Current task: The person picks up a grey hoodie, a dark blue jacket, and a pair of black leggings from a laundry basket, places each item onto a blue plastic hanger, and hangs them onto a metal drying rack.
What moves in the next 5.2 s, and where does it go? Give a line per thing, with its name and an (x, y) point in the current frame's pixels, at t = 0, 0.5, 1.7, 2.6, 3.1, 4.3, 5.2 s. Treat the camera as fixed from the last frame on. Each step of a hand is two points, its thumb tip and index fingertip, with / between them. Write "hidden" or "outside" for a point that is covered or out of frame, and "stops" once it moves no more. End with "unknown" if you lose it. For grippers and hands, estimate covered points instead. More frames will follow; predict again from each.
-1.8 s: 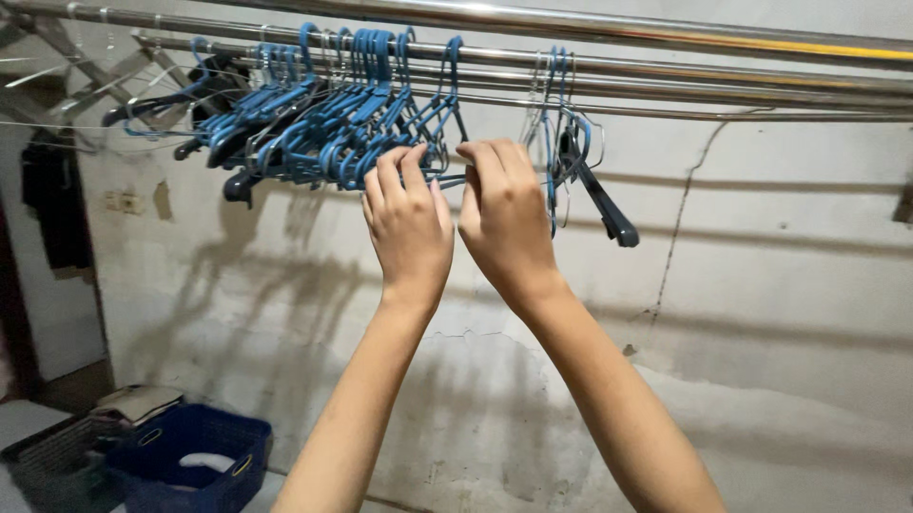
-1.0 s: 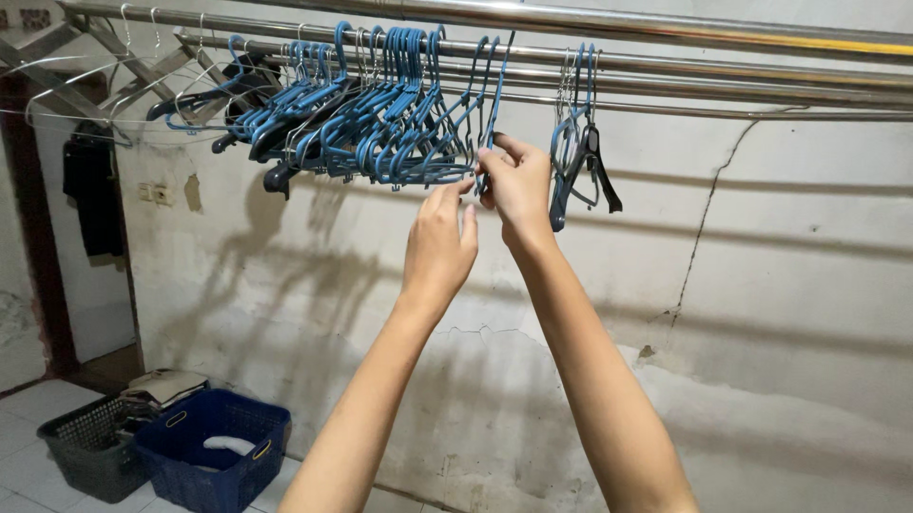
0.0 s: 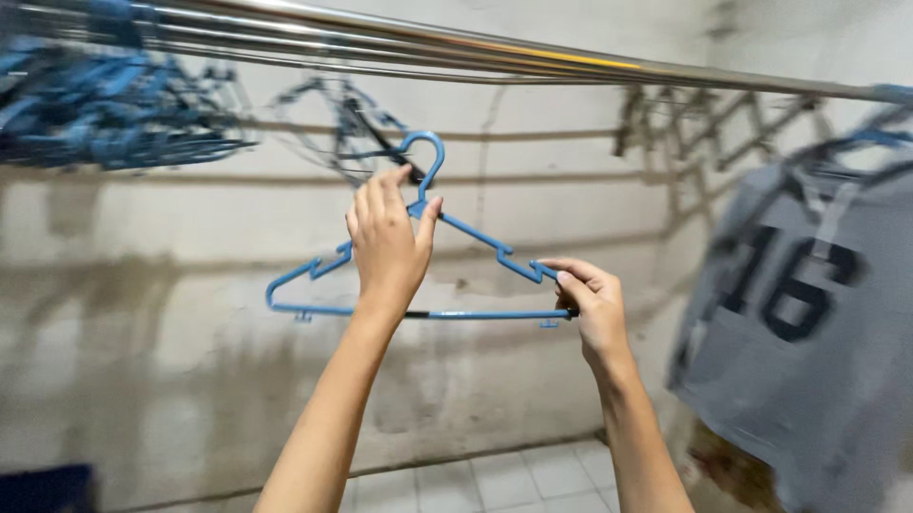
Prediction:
blue plastic hanger: (425, 264) (621, 348) outside outside outside outside outside
left hand: (436, 199)/(405, 169) (661, 291)/(649, 267) outside outside outside outside outside
right hand: (560, 271)/(540, 262) (790, 414)/(788, 413) outside outside outside outside outside

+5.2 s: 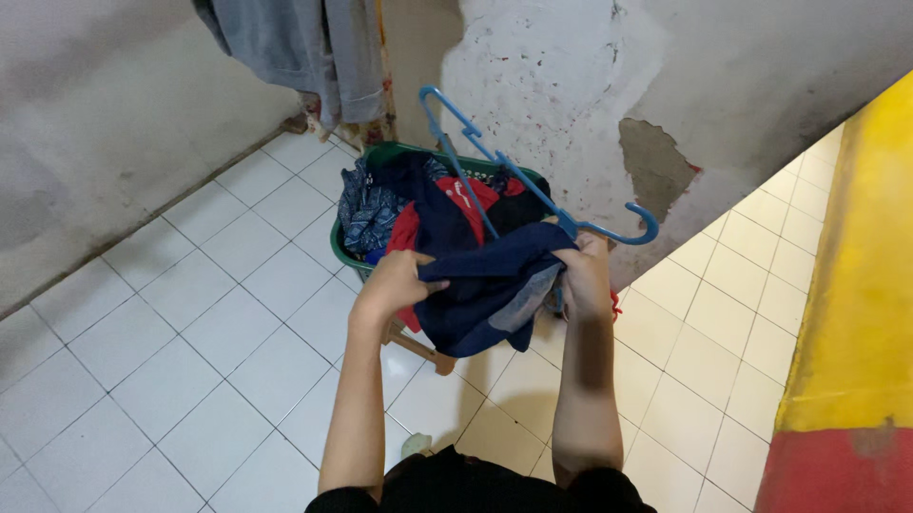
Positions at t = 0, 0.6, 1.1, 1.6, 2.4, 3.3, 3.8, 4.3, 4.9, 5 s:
blue plastic hanger: (528, 214) (505, 186) (477, 179) (487, 164) (512, 151) (527, 146) (536, 185) (510, 231) (449, 243) (459, 238)
dark blue jacket: (478, 278) (442, 261) (408, 270) (426, 277) (392, 286) (422, 274) (406, 303) (373, 293) (386, 274) (377, 276)
left hand: (442, 289)/(443, 271) (374, 234)/(381, 209) (379, 218)/(381, 194) (375, 242)/(374, 222) (262, 217)/(259, 192) (286, 245)/(291, 247) (317, 182)/(337, 179) (372, 180)/(365, 164) (426, 195)/(417, 178) (410, 185)/(397, 168)
right hand: (549, 242)/(550, 228) (517, 205)/(514, 202) (467, 206)/(456, 179) (489, 194)/(495, 176) (529, 175)/(529, 165) (551, 173)/(553, 165) (545, 169)/(539, 176) (544, 211)/(542, 229) (455, 215)/(461, 231) (467, 212)/(471, 229)

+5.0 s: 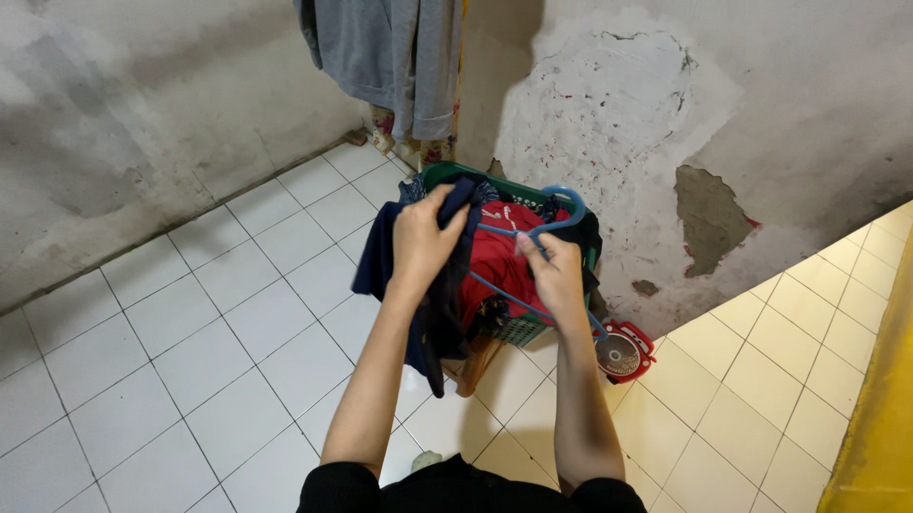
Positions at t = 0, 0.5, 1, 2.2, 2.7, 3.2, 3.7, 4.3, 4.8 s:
blue plastic hanger: (506, 259) (497, 264) (500, 264) (468, 251) (442, 251) (423, 234) (380, 233) (425, 246) (454, 252)
dark blue jacket: (425, 285) (430, 297) (433, 300) (418, 293) (418, 287) (430, 284) (437, 283) (437, 296) (453, 300)
left hand: (468, 203)/(458, 187) (485, 226)/(477, 216) (461, 213)/(443, 192) (416, 217)/(414, 190) (387, 215)/(388, 193) (362, 204)/(356, 197) (323, 214)/(317, 205) (362, 230)/(354, 221) (387, 244)/(392, 233)
right hand: (518, 236)/(519, 253) (507, 234)/(508, 249) (507, 236)/(508, 247) (534, 225)/(532, 213) (483, 240)/(480, 224) (534, 228)/(531, 217) (541, 233)/(540, 230) (532, 210)/(530, 209) (542, 222)/(548, 216)

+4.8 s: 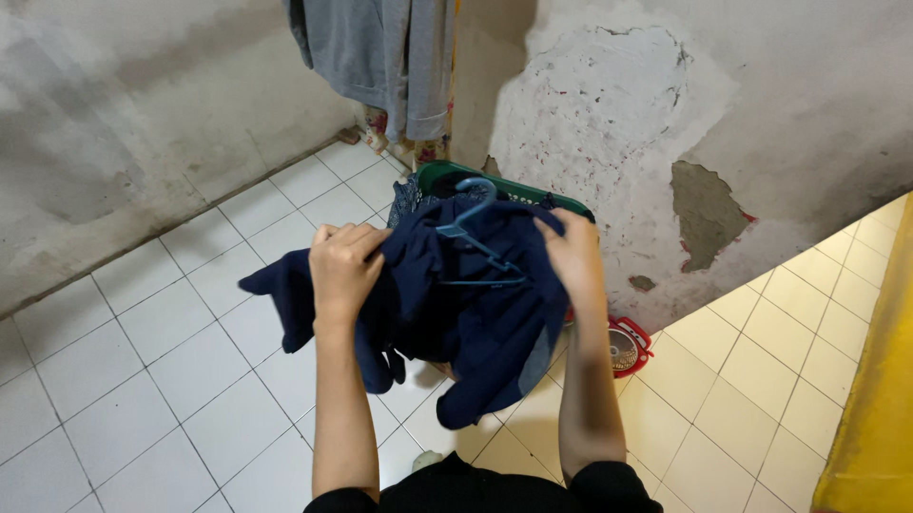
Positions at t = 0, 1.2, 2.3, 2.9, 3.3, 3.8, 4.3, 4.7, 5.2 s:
blue plastic hanger: (449, 254) (456, 249) (486, 241) (473, 247) (466, 256) (467, 272) (478, 251) (473, 256) (474, 266)
dark blue jacket: (449, 302) (461, 295) (470, 298) (464, 303) (474, 311) (466, 317) (463, 314) (469, 301) (460, 313)
left hand: (382, 247)/(387, 236) (396, 229)/(401, 228) (437, 240)/(432, 234) (437, 225)/(431, 232) (427, 223)/(418, 219) (455, 222)/(463, 226) (459, 257)/(443, 227) (463, 239)/(450, 225) (461, 252)/(451, 240)
right hand: (538, 220)/(543, 214) (537, 259)/(545, 250) (563, 261)/(570, 256) (549, 266)/(558, 261) (546, 271)/(558, 265) (545, 276)/(552, 270) (554, 268)/(565, 264) (551, 268)/(560, 264) (503, 255)/(509, 244)

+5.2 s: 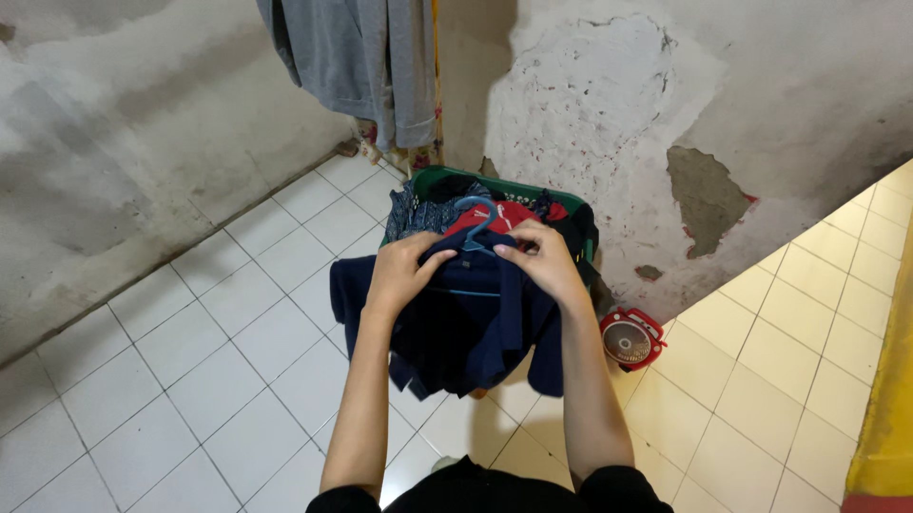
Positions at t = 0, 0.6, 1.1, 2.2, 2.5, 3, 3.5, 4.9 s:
blue plastic hanger: (468, 266) (467, 268) (474, 274) (445, 237) (450, 236) (467, 232) (461, 220) (322, 143)
dark blue jacket: (456, 313) (457, 311) (460, 318) (439, 294) (447, 295) (453, 294) (457, 289) (336, 243)
left hand: (453, 253)/(443, 242) (449, 256)/(436, 243) (456, 263)/(443, 249) (420, 222)/(406, 217) (426, 222)/(411, 214) (424, 220)/(425, 190) (402, 219)/(386, 206) (246, 152)/(232, 155)
right hand: (497, 254)/(502, 243) (508, 236)/(511, 229) (505, 245)/(496, 230) (513, 263)/(513, 251) (544, 253)/(552, 230) (545, 249)/(547, 235) (545, 235)/(546, 221) (398, 137)/(406, 128)

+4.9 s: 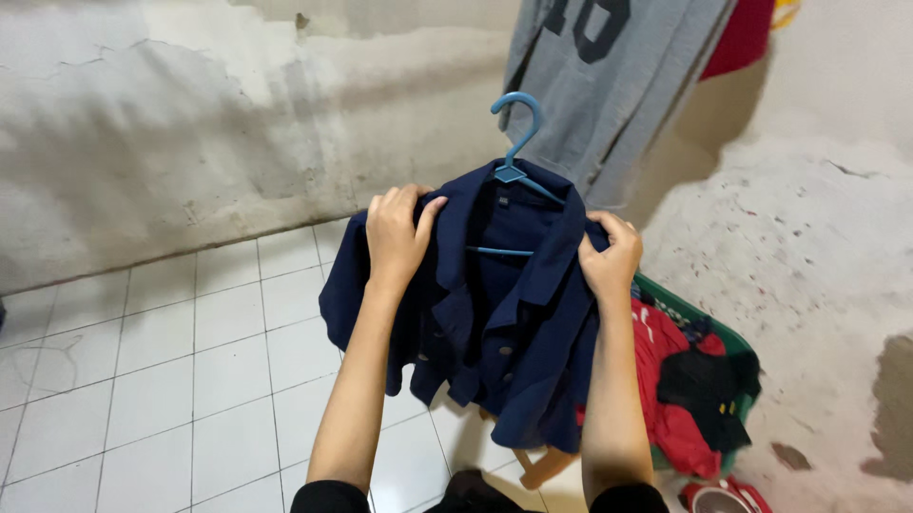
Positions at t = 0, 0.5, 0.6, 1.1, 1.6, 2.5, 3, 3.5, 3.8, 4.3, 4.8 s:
blue plastic hanger: (505, 209) (478, 131) (482, 107) outside outside outside outside outside outside outside outside
dark blue jacket: (478, 306) (445, 225) (450, 205) (489, 76) outside outside outside outside outside outside outside
left hand: (441, 198)/(428, 197) (416, 114)/(404, 116) (421, 92)/(408, 92) outside outside outside outside outside outside outside outside
right hand: (577, 225)/(588, 219) (548, 143)/(560, 140) (553, 125)/(563, 121) outside outside outside outside outside outside outside outside

